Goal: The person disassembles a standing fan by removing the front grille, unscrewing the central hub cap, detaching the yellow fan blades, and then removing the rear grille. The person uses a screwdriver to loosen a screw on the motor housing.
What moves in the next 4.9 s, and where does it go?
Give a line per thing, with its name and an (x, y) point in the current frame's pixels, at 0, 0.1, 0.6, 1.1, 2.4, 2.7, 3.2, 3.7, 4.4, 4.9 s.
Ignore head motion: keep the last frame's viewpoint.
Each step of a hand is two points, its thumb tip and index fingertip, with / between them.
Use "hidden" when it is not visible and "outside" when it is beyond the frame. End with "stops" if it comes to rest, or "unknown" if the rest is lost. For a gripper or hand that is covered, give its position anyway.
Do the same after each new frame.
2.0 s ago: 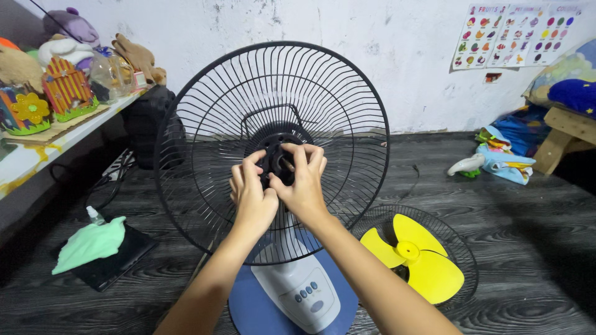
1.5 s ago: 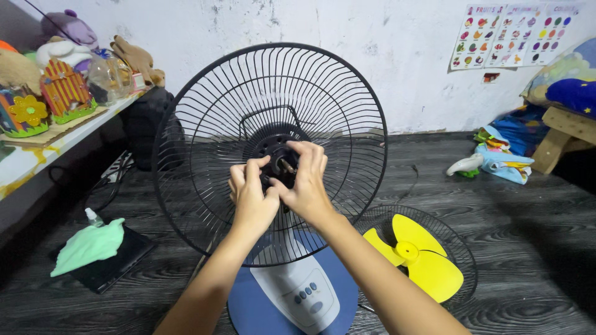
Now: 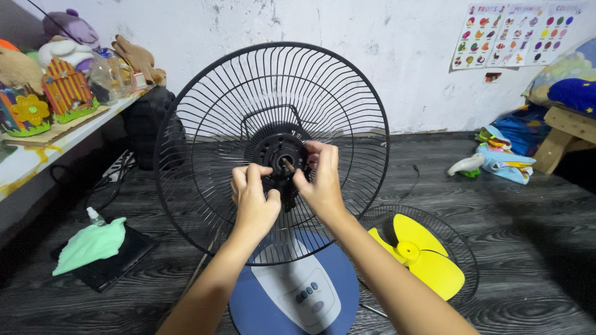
left hand: (273, 193)/(267, 170) (273, 193)/(270, 174) (272, 191)/(259, 156) (269, 187)/(265, 161) (271, 188)/(263, 158) (271, 183)/(263, 160) (269, 187)/(258, 161) (270, 184)/(263, 163) stops
right hand: (298, 171)/(310, 143) (300, 168)/(308, 150) (279, 182)/(295, 145) (271, 174)/(296, 148) (283, 180)/(276, 146) (272, 179)/(297, 141) (288, 180)/(281, 145) (294, 177)/(278, 145) (278, 182)/(286, 147) (288, 177)/(295, 141)

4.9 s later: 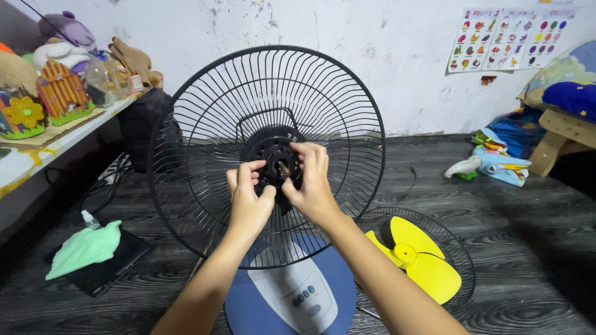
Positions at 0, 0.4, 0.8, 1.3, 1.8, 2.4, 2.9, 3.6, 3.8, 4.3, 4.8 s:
black plastic lock nut: (282, 166) (282, 166) (281, 167) (284, 167) (281, 168) (286, 171) (320, 168) (398, 172) (399, 200) (400, 267) (405, 278)
left hand: (270, 189)/(262, 163) (267, 183)/(263, 165) (268, 186)/(262, 165) (265, 185)/(262, 166) (268, 187)/(261, 163) (271, 187)/(266, 163) (275, 191)/(265, 161) (290, 196)/(287, 164) (309, 208)/(312, 177) (372, 273)/(380, 259) (383, 294)/(371, 271)
right hand: (286, 180)/(293, 145) (269, 182)/(291, 149) (291, 184)/(273, 155) (266, 181)/(296, 145) (281, 185)/(277, 152) (287, 193)/(286, 158) (308, 181)/(323, 148) (374, 175)/(389, 154) (380, 203)/(391, 183) (393, 277)/(393, 255) (394, 272)/(404, 269)

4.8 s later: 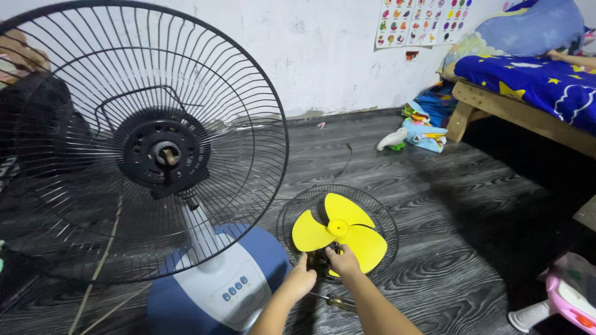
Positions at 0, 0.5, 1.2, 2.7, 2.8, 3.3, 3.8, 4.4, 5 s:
black plastic lock nut: (332, 253) (329, 273) (326, 277) (326, 277) (326, 277) (326, 277) hidden hidden hidden
black wire rear fan grille: (160, 151) (160, 151) (160, 151) (171, 155) (179, 155) (225, 157) (300, 171) (335, 190) (344, 225)
left hand: (312, 272)/(302, 251) (326, 289)/(314, 270) (277, 255)/(265, 237) (127, 269)/(138, 248) (134, 271)/(142, 250) (179, 288)/(191, 248) (252, 277)/(257, 252) (283, 243)/(284, 235) (311, 259)/(305, 246)
right hand: (326, 249)/(336, 244) (332, 282)/(332, 265) (312, 180)/(309, 182) (301, 138)/(286, 141) (307, 139)/(291, 141) (355, 142)/(339, 144) (399, 166)/(387, 172) (415, 197)/(406, 206) (398, 243)/(399, 245)

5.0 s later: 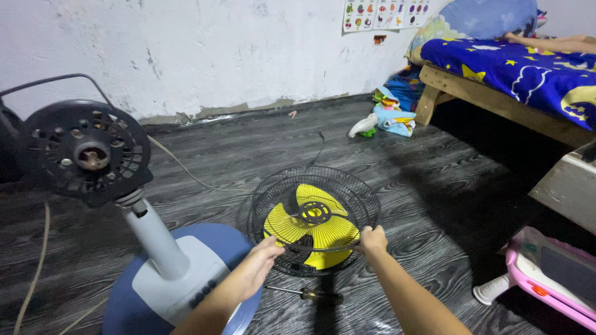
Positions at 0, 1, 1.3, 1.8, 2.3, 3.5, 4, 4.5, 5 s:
screwdriver with translucent brown handle: (305, 294) (305, 294) (305, 294) (305, 294) (305, 294) (305, 294) (298, 302) (246, 258) (186, 211)
fan body with black motor housing: (87, 153) (87, 153) (87, 153) (89, 152) (88, 160) (71, 159) (78, 161) (93, 161) (93, 161)
left hand: (279, 251)/(275, 238) (190, 251)/(189, 236) (146, 247)/(132, 228) (160, 229)/(135, 216) (164, 235)/(137, 222) (50, 177)/(48, 174) (48, 175)/(41, 178) (126, 233)/(128, 222) (131, 224)/(130, 219)
right hand: (368, 228)/(370, 230) (268, 230)/(282, 232) (181, 185)/(184, 176) (144, 165)/(149, 173) (142, 173)/(151, 189) (308, 295)/(310, 284) (305, 309)/(305, 299) (239, 268)/(241, 268) (174, 214)/(177, 219)

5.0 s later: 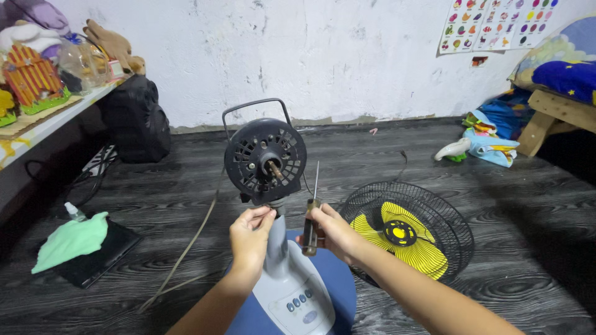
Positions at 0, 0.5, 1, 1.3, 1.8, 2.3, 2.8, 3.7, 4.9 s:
screwdriver with translucent brown handle: (312, 209) (310, 209) (328, 178) (300, 191) (297, 204) (302, 205) (295, 199) (272, 194) (254, 217)
left hand: (273, 213)/(271, 209) (273, 211)/(273, 210) (250, 205)/(243, 193) (248, 172)/(229, 159) (248, 169)/(226, 159) (249, 171)/(227, 160) (248, 170)/(229, 159) stops
right hand: (311, 211)/(309, 216) (309, 212)/(307, 216) (323, 185)/(326, 188) (296, 209)/(304, 207) (303, 239)/(302, 195) (312, 237)/(307, 199) (308, 231)/(304, 193) (280, 230)/(280, 207) (241, 245)/(244, 228)

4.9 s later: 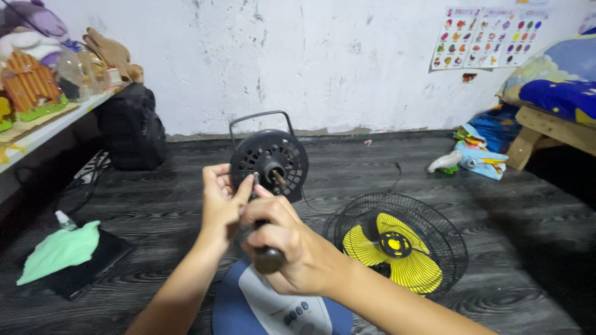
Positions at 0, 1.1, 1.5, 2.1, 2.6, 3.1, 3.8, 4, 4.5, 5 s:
screwdriver with translucent brown handle: (263, 225) (259, 217) (262, 224) (264, 214) (266, 216) (253, 211) (258, 211) (261, 209) (255, 212) (257, 213)
left hand: (251, 176)/(232, 167) (250, 176)/(236, 163) (253, 182)/(226, 157) (258, 183)/(257, 172) (257, 181)/(256, 174) (256, 185)/(254, 173) (256, 182)/(248, 169) (256, 183)/(250, 170) (256, 183)/(255, 173) (257, 182)/(255, 172)
right hand: (245, 254)/(252, 237) (250, 250)/(248, 236) (230, 271)/(260, 230) (231, 256)/(257, 222) (239, 259)/(271, 226) (246, 251)/(241, 228) (256, 252)/(250, 247) (261, 246)/(245, 246) (260, 254)/(237, 261) (254, 268)/(239, 263)

